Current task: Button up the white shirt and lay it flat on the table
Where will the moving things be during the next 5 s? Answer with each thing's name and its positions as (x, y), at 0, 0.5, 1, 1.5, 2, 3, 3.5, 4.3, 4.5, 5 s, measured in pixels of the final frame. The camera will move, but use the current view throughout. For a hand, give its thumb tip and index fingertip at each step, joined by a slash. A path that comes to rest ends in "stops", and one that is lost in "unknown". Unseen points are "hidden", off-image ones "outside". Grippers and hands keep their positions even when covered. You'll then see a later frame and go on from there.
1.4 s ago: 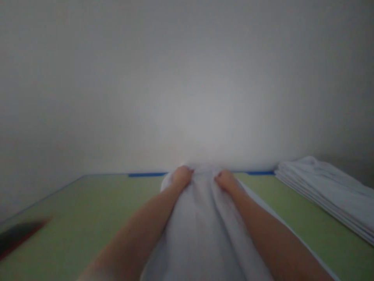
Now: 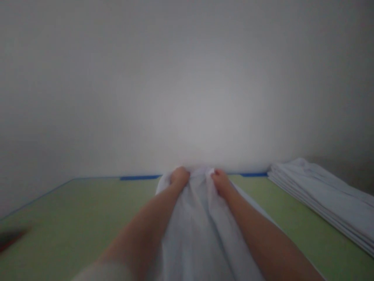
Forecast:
left hand: (188, 173)/(185, 175) (196, 168)/(195, 174) (199, 173)/(201, 176) (200, 175)/(203, 177) (200, 177)/(205, 177) (201, 173)/(203, 177) (199, 172)/(199, 172) (189, 189)/(191, 190) (190, 186)/(190, 187) (190, 188)/(190, 186)
right hand: (212, 175)/(208, 174) (212, 169)/(210, 169) (205, 171)/(202, 172) (204, 173)/(203, 175) (203, 175)/(201, 175) (202, 175)/(203, 178) (199, 178)/(201, 176) (207, 189)/(211, 190) (212, 192)/(213, 193) (212, 190)/(213, 193)

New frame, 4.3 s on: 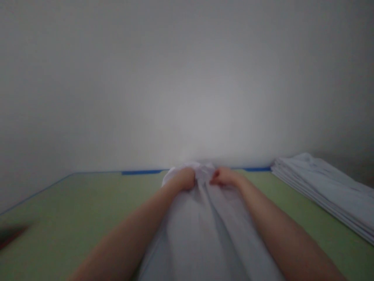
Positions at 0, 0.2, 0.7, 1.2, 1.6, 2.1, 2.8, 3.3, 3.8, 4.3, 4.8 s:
white button-up shirt: (206, 228) (206, 229) (208, 229) (209, 228) (209, 230) (208, 232) (208, 235) stops
left hand: (193, 184)/(194, 184) (193, 181)/(193, 182) (193, 183)/(194, 181) (196, 176)/(193, 180) (201, 184)/(201, 186) (204, 187)/(200, 191) (206, 187)/(203, 190) (206, 185)/(204, 188) (207, 184)/(206, 187) (207, 181)/(206, 182) (208, 178)/(205, 181)
right hand: (211, 185)/(215, 185) (217, 187)/(218, 188) (217, 185)/(218, 188) (209, 184)/(208, 188) (216, 176)/(214, 180) (207, 184)/(207, 187) (207, 189)/(206, 193) (209, 184)/(206, 187) (209, 186)/(208, 188) (206, 195)/(207, 192) (210, 180)/(206, 182)

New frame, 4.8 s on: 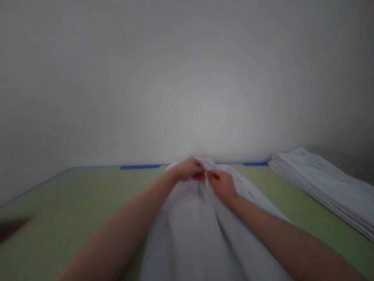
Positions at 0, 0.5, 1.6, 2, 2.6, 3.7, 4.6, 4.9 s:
white button-up shirt: (207, 225) (207, 225) (208, 224) (209, 227) (211, 231) (206, 232) stops
left hand: (207, 172)/(204, 174) (207, 173)/(204, 178) (203, 163)/(203, 162) (197, 191)/(196, 191) (194, 201)/(192, 205) (204, 206)/(204, 211) (205, 210)/(206, 215) (207, 208)/(207, 210)
right hand: (209, 174)/(205, 176) (209, 174)/(207, 174) (208, 187)/(210, 185) (220, 197)/(222, 196) (228, 207)/(233, 210) (211, 207)/(213, 213) (214, 212)/(214, 219) (212, 211)/(211, 215)

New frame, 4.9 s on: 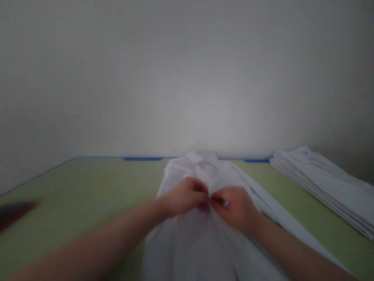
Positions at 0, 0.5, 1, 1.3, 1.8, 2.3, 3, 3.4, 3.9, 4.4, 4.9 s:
white button-up shirt: (206, 225) (207, 224) (207, 224) (208, 224) (213, 232) (215, 232) (215, 241) (214, 243) (213, 242) stops
left hand: (208, 200)/(207, 202) (210, 192)/(207, 199) (208, 192)/(207, 201) (209, 193)/(211, 198) (210, 222)/(203, 217) (204, 238)/(199, 243) (218, 232)/(217, 236) (217, 227)/(218, 235) (221, 226)/(219, 233) (227, 232)/(222, 238) (231, 232)/(224, 237)
right hand: (212, 202)/(211, 206) (212, 198)/(210, 199) (215, 199)/(215, 204) (214, 196)/(218, 199) (224, 198)/(238, 199) (233, 227)/(242, 226) (228, 235)/(241, 253) (229, 232)/(232, 241) (229, 231)/(233, 243) (230, 231)/(231, 243) (231, 232)/(230, 242)

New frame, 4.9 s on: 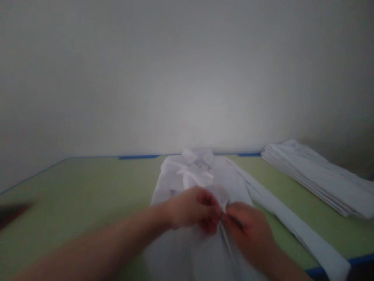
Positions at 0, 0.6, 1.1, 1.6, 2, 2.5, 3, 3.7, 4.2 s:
white button-up shirt: (207, 225) (206, 224) (205, 224) (207, 224) (206, 222) (210, 223) (209, 226) (216, 220) (208, 219)
left hand: (223, 216)/(218, 221) (222, 213)/(218, 212) (227, 203)/(221, 209) (224, 204)/(221, 213) (219, 204)/(218, 215) (218, 208)/(220, 208) (208, 181)/(205, 189) (227, 258)/(217, 265) (229, 266)/(227, 275)
right hand: (224, 217)/(223, 225) (224, 232)/(217, 210) (226, 234)/(218, 212) (228, 212)/(223, 218) (225, 210)/(225, 217) (229, 202)/(227, 210) (230, 232)/(244, 238) (250, 220)/(254, 231) (261, 232)/(266, 242)

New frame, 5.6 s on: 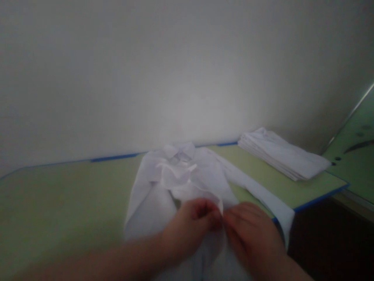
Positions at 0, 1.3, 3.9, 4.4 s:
white button-up shirt: (190, 198) (186, 204) (250, 172) (222, 164)
left hand: (221, 217)/(219, 220) (219, 221)/(219, 230) (277, 64)/(231, 12) unknown
right hand: (228, 223)/(220, 220) (226, 230)/(225, 238) (342, 103)/(334, 100) (356, 75)/(340, 77)

